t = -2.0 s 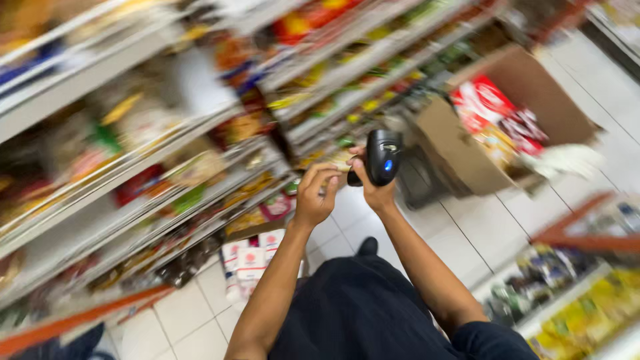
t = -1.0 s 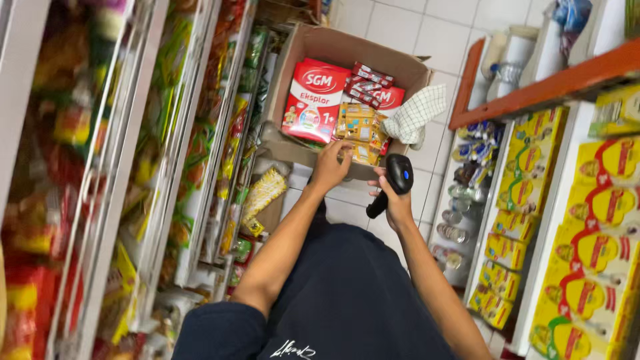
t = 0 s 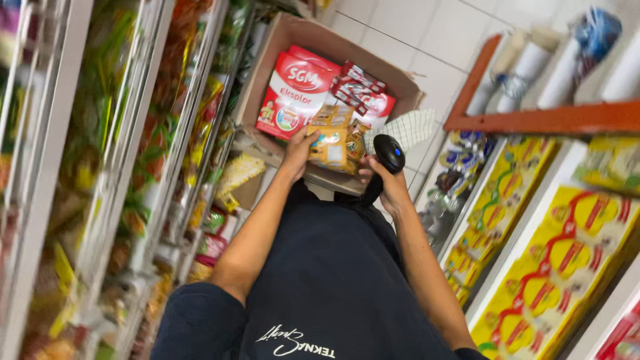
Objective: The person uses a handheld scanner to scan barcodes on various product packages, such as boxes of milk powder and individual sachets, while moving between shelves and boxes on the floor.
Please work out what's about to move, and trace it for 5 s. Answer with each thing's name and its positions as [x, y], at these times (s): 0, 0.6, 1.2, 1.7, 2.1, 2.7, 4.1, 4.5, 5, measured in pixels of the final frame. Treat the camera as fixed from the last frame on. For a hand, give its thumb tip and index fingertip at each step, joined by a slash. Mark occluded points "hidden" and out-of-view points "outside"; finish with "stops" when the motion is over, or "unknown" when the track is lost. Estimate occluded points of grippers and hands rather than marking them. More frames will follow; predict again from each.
black handheld barcode scanner: [387, 157] [317, 173] [262, 236] [285, 230] [281, 246] [296, 213] hidden hidden hidden
strip of yellow sachets: [336, 143] [303, 207] [259, 249] [260, 236] [254, 229] [255, 216] [284, 190] [255, 154] [278, 170]
white and green checkered cloth: [408, 131] [408, 131] [408, 131] [408, 131] [408, 131] [408, 131] [299, 210] [270, 219] [289, 236]
left hand: [318, 133]/[323, 127] [286, 258]/[274, 240] [213, 328]/[197, 306] [201, 319]/[202, 304] [195, 323]/[194, 316] [180, 300]/[178, 293] [253, 217]/[271, 203] [224, 185]/[250, 171] [225, 187]/[256, 176]
right hand: [373, 163]/[369, 157] [297, 213]/[300, 196] [240, 283]/[236, 266] [257, 274]/[248, 244] [244, 307]/[229, 266] [276, 246]/[275, 228] [308, 213]/[308, 203] [270, 264]/[263, 261] [289, 224]/[295, 218]

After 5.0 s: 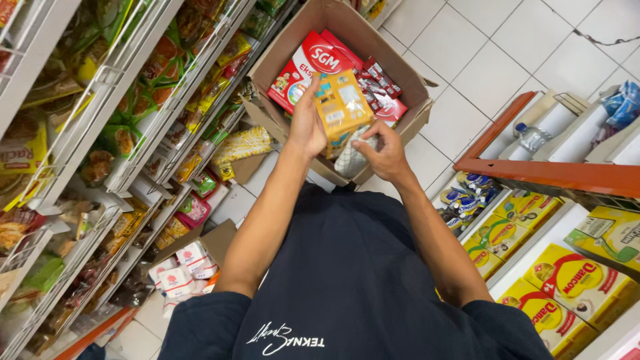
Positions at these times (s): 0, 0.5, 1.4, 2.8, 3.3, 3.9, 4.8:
strip of yellow sachets: [342, 106] [332, 125] [303, 91] [301, 146] [272, 152] [302, 133] [307, 159]
white and green checkered cloth: [353, 155] [364, 142] [348, 123] [329, 127] [300, 133] [303, 186] [304, 142]
left hand: [315, 80]/[346, 80] [335, 127]/[353, 129] [293, 100]/[320, 87] [296, 158]/[300, 154] [256, 162]/[262, 136] [274, 167]/[288, 160] [300, 159]/[301, 155]
right hand: [357, 143]/[366, 138] [351, 141]/[363, 109] [330, 160]/[323, 141] [336, 130]/[330, 118] [301, 154]/[293, 129] [318, 194]/[298, 188] [310, 157]/[309, 140]

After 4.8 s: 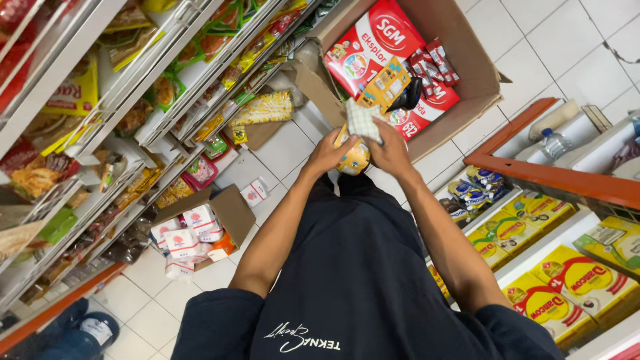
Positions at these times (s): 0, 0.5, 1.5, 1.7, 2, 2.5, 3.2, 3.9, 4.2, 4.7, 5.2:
strip of yellow sachets: [360, 140] [340, 154] [365, 129] [352, 153] [368, 125] [364, 128] [345, 155] [345, 157] [340, 162] [330, 149] [377, 110]
white and green checkered cloth: [362, 122] [358, 117] [361, 146] [373, 136] [360, 146] [358, 149] [372, 134] [380, 134] [367, 135] [348, 137] [401, 155]
left hand: [355, 139]/[353, 134] [322, 169]/[326, 169] [339, 159]/[344, 150] [332, 167]/[340, 161] [341, 157]/[340, 149] [343, 156]/[345, 144] [333, 163]/[338, 158] [331, 172]/[335, 162] [325, 173]/[330, 161] [321, 148]/[326, 140] [361, 128]/[372, 97]
right hand: [366, 139]/[369, 121] [362, 135]/[367, 112] [355, 161]/[354, 138] [373, 137]/[374, 129] [356, 160]/[354, 141] [360, 157]/[358, 137] [372, 128]/[375, 121] [380, 121]/[381, 112] [367, 137]/[366, 129] [353, 146]/[348, 134] [396, 150]/[402, 127]

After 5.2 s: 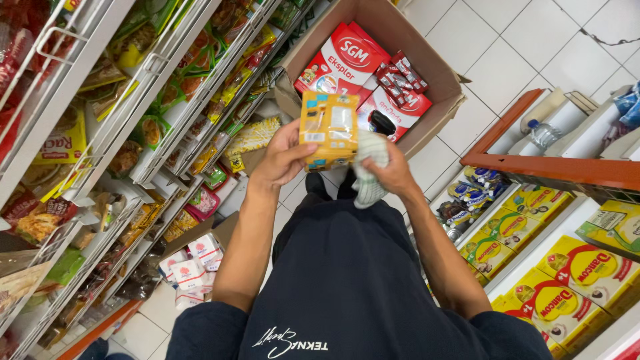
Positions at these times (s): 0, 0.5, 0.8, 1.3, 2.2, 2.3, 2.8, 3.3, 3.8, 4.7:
strip of yellow sachets: [329, 128] [361, 117] [390, 118] [374, 100] [318, 115] [317, 112] [324, 141] [311, 169] [301, 161] [292, 131]
white and green checkered cloth: [369, 166] [381, 185] [413, 164] [403, 108] [360, 139] [348, 136] [351, 145] [317, 149] [348, 137] [361, 177]
left hand: [315, 147]/[325, 118] [335, 67]/[367, 82] [360, 156]/[363, 132] [373, 156]/[375, 140] [304, 111]/[321, 101] [307, 109]/[325, 100] [323, 160]/[323, 155] [290, 170]/[300, 165] [276, 145]/[283, 133] [243, 110]/[252, 106]
right hand: [363, 162]/[366, 140] [376, 156]/[369, 138] [428, 124]/[416, 103] [418, 84]/[411, 69] [364, 148]/[376, 138] [347, 157]/[357, 148] [358, 163]/[360, 148] [323, 150]/[326, 137] [342, 143]/[353, 138] [358, 165]/[359, 144]

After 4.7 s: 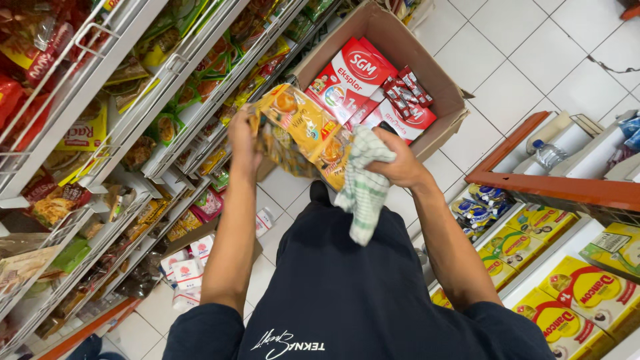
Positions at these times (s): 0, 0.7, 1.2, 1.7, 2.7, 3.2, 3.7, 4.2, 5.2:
black handheld barcode scanner: [393, 135] [393, 135] [393, 135] [393, 135] [393, 135] [393, 135] [393, 135] [411, 135] [427, 108]
strip of yellow sachets: [300, 132] [325, 104] [309, 114] [304, 129] [310, 123] [325, 126] [343, 117] [391, 113] [382, 109]
white and green checkered cloth: [365, 180] [349, 137] [340, 136] [349, 147] [339, 115] [366, 123] [402, 92] [401, 66] [401, 66]
left hand: [254, 109]/[263, 106] [315, 116]/[328, 107] [290, 120]/[307, 104] [269, 119]/[288, 104] [302, 101]/[329, 91] [310, 119]/[324, 108] [345, 119]/[348, 112] [394, 108]/[387, 101] [378, 103]/[383, 99]
right hand: [363, 168]/[365, 148] [352, 132]/[367, 127] [334, 146]/[350, 142] [352, 143]/[358, 120] [352, 124]/[367, 116] [364, 142]/[378, 123] [422, 110]/[423, 97] [404, 135]/[414, 120] [429, 121]/[413, 113]

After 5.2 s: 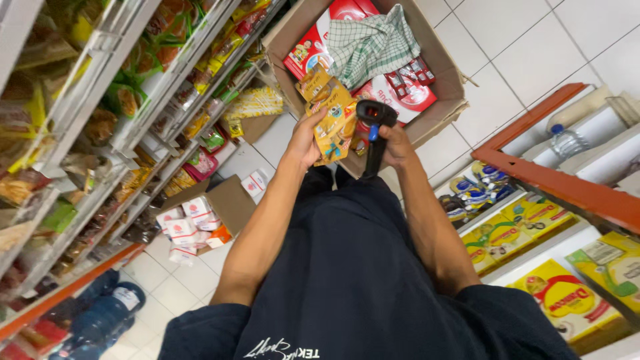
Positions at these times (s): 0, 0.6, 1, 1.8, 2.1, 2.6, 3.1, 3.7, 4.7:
black handheld barcode scanner: [375, 122] [377, 128] [365, 127] [348, 183] [354, 162] [318, 181] [324, 216] [309, 238] [291, 263]
strip of yellow sachets: [331, 113] [326, 123] [299, 135] [315, 133] [317, 129] [294, 129] [290, 156] [276, 146] [290, 144]
left hand: [324, 108]/[334, 99] [318, 133]/[331, 132] [277, 135]/[295, 125] [278, 73]/[334, 95] [312, 167]/[323, 157] [282, 132]/[302, 122] [285, 192]/[304, 174] [269, 165]/[290, 155] [273, 152]/[310, 143]
right hand: [384, 130]/[372, 113] [401, 122]/[370, 112] [378, 118]/[367, 117] [377, 173]/[352, 138] [373, 143]/[356, 126] [320, 177]/[327, 162] [318, 195]/[329, 180] [316, 210]/[328, 194] [298, 251]/[310, 237]

